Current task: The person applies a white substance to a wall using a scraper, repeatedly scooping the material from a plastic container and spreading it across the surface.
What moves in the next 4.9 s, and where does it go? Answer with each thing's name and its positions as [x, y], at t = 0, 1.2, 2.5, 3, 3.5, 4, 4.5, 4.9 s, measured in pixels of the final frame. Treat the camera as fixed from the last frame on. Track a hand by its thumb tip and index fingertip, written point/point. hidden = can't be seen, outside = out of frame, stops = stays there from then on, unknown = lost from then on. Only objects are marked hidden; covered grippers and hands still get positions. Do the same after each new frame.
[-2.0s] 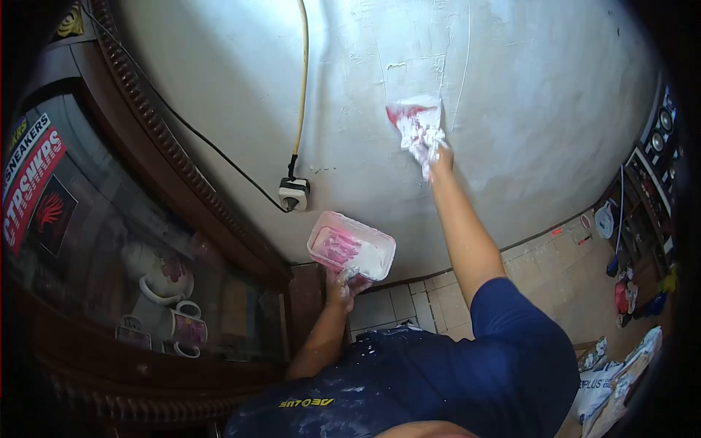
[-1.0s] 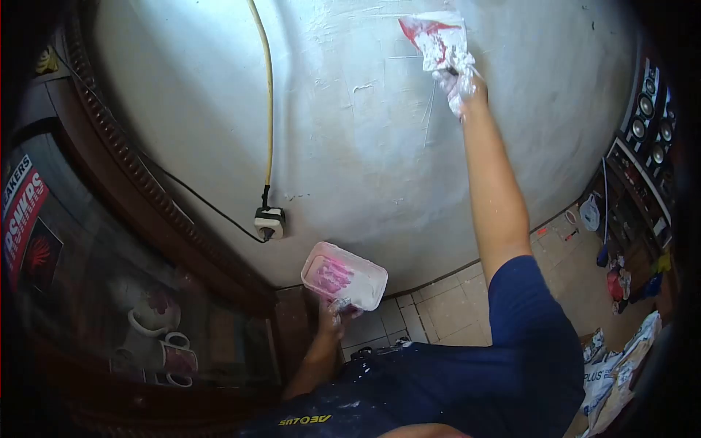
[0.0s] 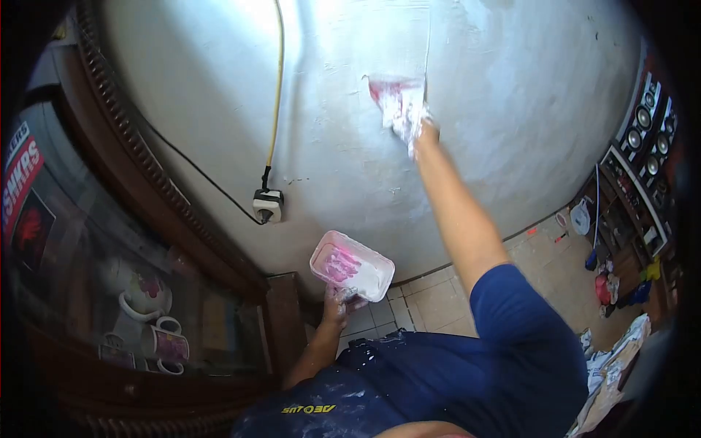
pink plastic container: [353, 265] [342, 273] [345, 236] [345, 233] [347, 228] [360, 226] [407, 221] [427, 228]
red scraper: [401, 102] [438, 59] [401, 231] [422, 270] [399, 237] [460, 235] [441, 267] [476, 224]
left hand: [350, 289]/[346, 274] [340, 297]/[337, 282] [351, 257]/[347, 244] [341, 249]/[345, 243] [350, 244]/[354, 239] [360, 243]/[357, 237] [406, 238]/[401, 231] [430, 249]/[418, 233]
right hand: [415, 111]/[412, 108] [451, 71]/[442, 66] [415, 223]/[408, 216] [429, 259]/[419, 251] [420, 255]/[413, 244] [475, 241]/[470, 233] [463, 282]/[458, 272] [489, 229]/[487, 219]

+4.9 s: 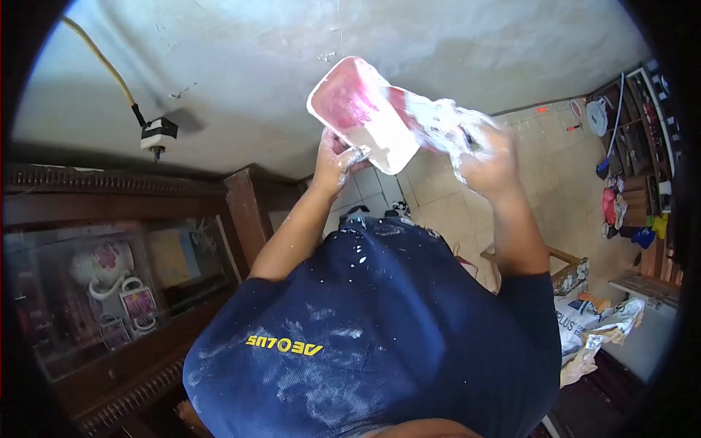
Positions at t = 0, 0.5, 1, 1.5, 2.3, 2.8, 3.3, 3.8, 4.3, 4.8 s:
pink plastic container: [360, 114] [352, 117] [319, 117] [270, 130] [235, 130] [228, 127] [240, 139] [252, 157] [255, 167] [266, 168]
red scraper: [427, 120] [384, 133] [397, 126] [326, 145] [271, 113] [251, 65] outside outside [309, 38] outside
left hand: [364, 148]/[350, 121] [365, 150]/[346, 131] [330, 143]/[319, 135] [280, 157]/[272, 147] [245, 157]/[249, 147] [227, 155]/[238, 138] [238, 167]/[249, 151] [248, 186]/[252, 172] [252, 195]/[255, 176] [260, 197]/[266, 178]
right hand: [453, 132]/[450, 113] [400, 151]/[400, 143] [416, 136]/[410, 123] [372, 163]/[347, 154] [288, 136]/[306, 90] [281, 79]/[283, 62] outside outside [316, 44]/[317, 32] outside

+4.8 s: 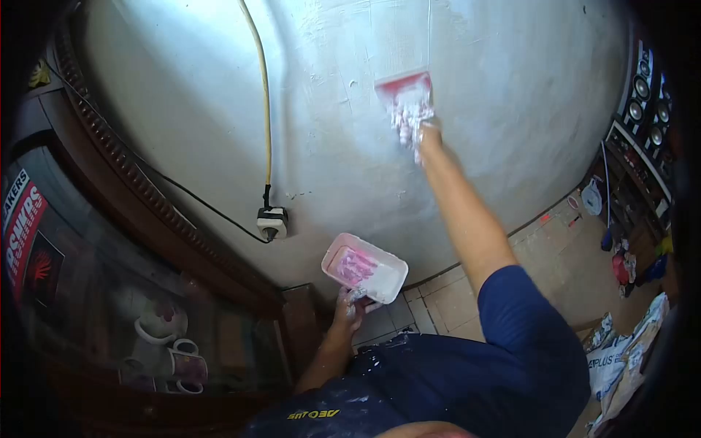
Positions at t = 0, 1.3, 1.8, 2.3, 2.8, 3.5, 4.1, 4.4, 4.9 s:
pink plastic container: [365, 268] [367, 275] [354, 278] [349, 276] [360, 247] [446, 226] [462, 216] [465, 221] [449, 231]
red scraper: [409, 101] [408, 8] [407, 200] [375, 48] [436, 224] [472, 217] [484, 218] [488, 207] [456, 228]
left hand: [360, 289]/[360, 278] [361, 296]/[363, 282] [349, 300]/[350, 284] [343, 297]/[345, 283] [361, 269]/[355, 252] [444, 247]/[439, 231] [468, 239]/[458, 224] [470, 242]/[457, 224] [450, 253]/[435, 229]
right hand: [407, 122]/[406, 121] [411, 10]/[402, 10] [412, 208]/[411, 206] [380, 63]/[378, 67] [455, 231]/[442, 228] [487, 236]/[487, 226] [498, 227]/[498, 223] [501, 213]/[500, 205] [466, 232]/[464, 226]

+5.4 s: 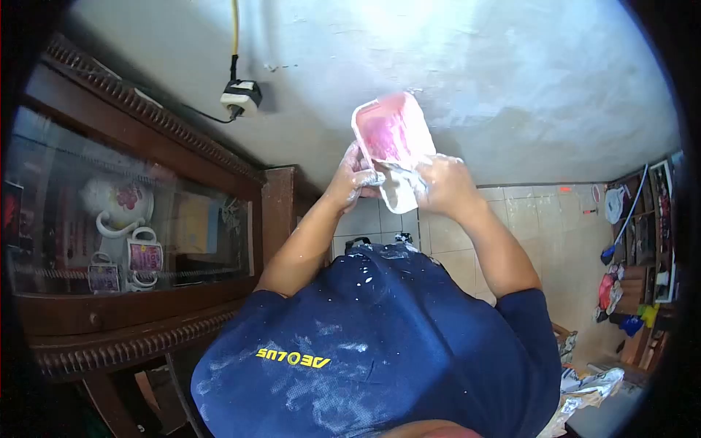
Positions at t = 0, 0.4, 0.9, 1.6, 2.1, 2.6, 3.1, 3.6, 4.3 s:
pink plastic container: [392, 142] [360, 146] [349, 149] [342, 146] [339, 145] [314, 152] [311, 160] [321, 161] [333, 161]
red scraper: [403, 174] [367, 169] [402, 157] [392, 172] [384, 126] [408, 20] outside outside outside
left hand: [381, 175]/[375, 140] [346, 175]/[342, 147] [337, 179]/[330, 149] [331, 172]/[324, 148] [329, 169]/[323, 146] [294, 172]/[293, 156] [296, 183]/[294, 165] [305, 184]/[303, 168] [315, 183]/[309, 164]
right hand: [419, 181]/[418, 170] [392, 180]/[387, 166] [416, 171]/[411, 163] [416, 204]/[404, 179] [407, 146]/[424, 121] [414, 41]/[420, 34] outside outside outside

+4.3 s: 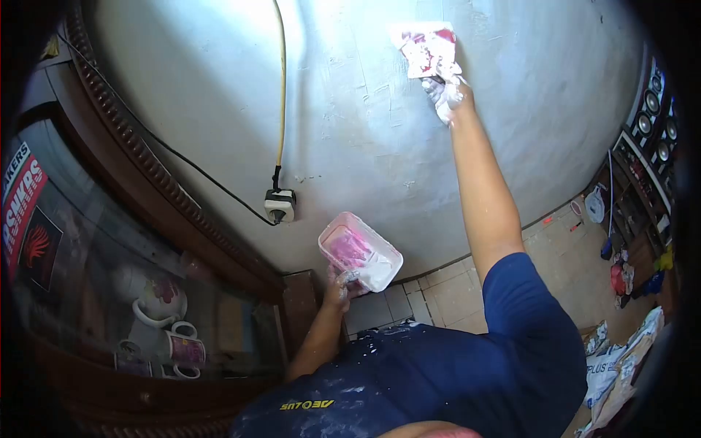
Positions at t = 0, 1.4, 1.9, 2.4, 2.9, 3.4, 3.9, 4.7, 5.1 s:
pink plastic container: [360, 252] [353, 247] [351, 233] [345, 238] [340, 244] [331, 239] [335, 244] [338, 246] [340, 252]
red scraper: [427, 53] [410, 17] [415, 41] [419, 158] [430, 152] [386, 249] [380, 251] [383, 256] [415, 276]
left hand: [351, 272]/[339, 259] [332, 261]/[336, 249] [342, 258]/[334, 239] [335, 262]/[332, 241] [329, 269]/[326, 246] [327, 264]/[319, 242] [331, 266]/[331, 249] [337, 266]/[332, 253] [333, 266]/[334, 260]
right hand: [438, 67]/[435, 63] [424, 31]/[417, 30] [436, 54]/[430, 48] [435, 165]/[432, 162] [448, 181]/[432, 156] [404, 229]/[401, 213] [396, 238]/[395, 227] [405, 257]/[401, 248] [435, 274]/[421, 270]

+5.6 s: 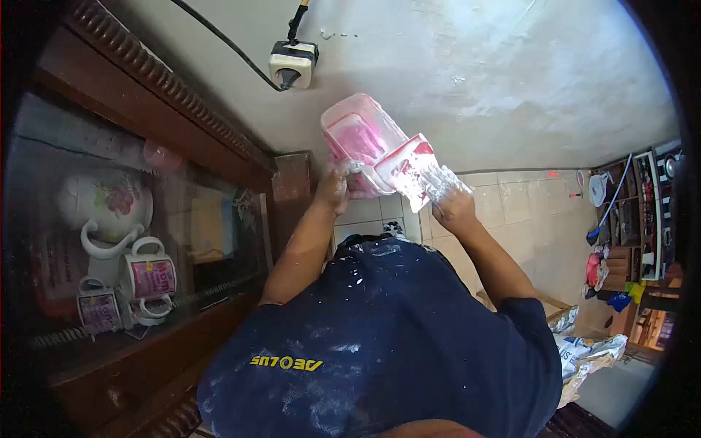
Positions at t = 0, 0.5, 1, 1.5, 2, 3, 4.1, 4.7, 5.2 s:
pink plastic container: [363, 141] [358, 136] [349, 134] [357, 132] [372, 140] [377, 148] [363, 145] [374, 144] [377, 145]
red scraper: [413, 173] [468, 141] [434, 180] [428, 160] [434, 146] [422, 189] [423, 154] [482, 114] [535, 3]
left hand: [356, 161]/[355, 146] [356, 158]/[343, 140] [342, 154]/[336, 142] [362, 160]/[343, 139] [372, 172]/[350, 137] [379, 175]/[354, 152] [365, 168]/[343, 151] [366, 168]/[346, 149] [360, 167]/[346, 149]
right hand: [437, 195]/[425, 181] [485, 161]/[479, 151] [449, 183]/[445, 177] [454, 171]/[456, 161] [445, 146]/[450, 136] [434, 173]/[426, 174] [446, 169]/[434, 164] [500, 133]/[485, 117] [543, 24]/[540, 14]

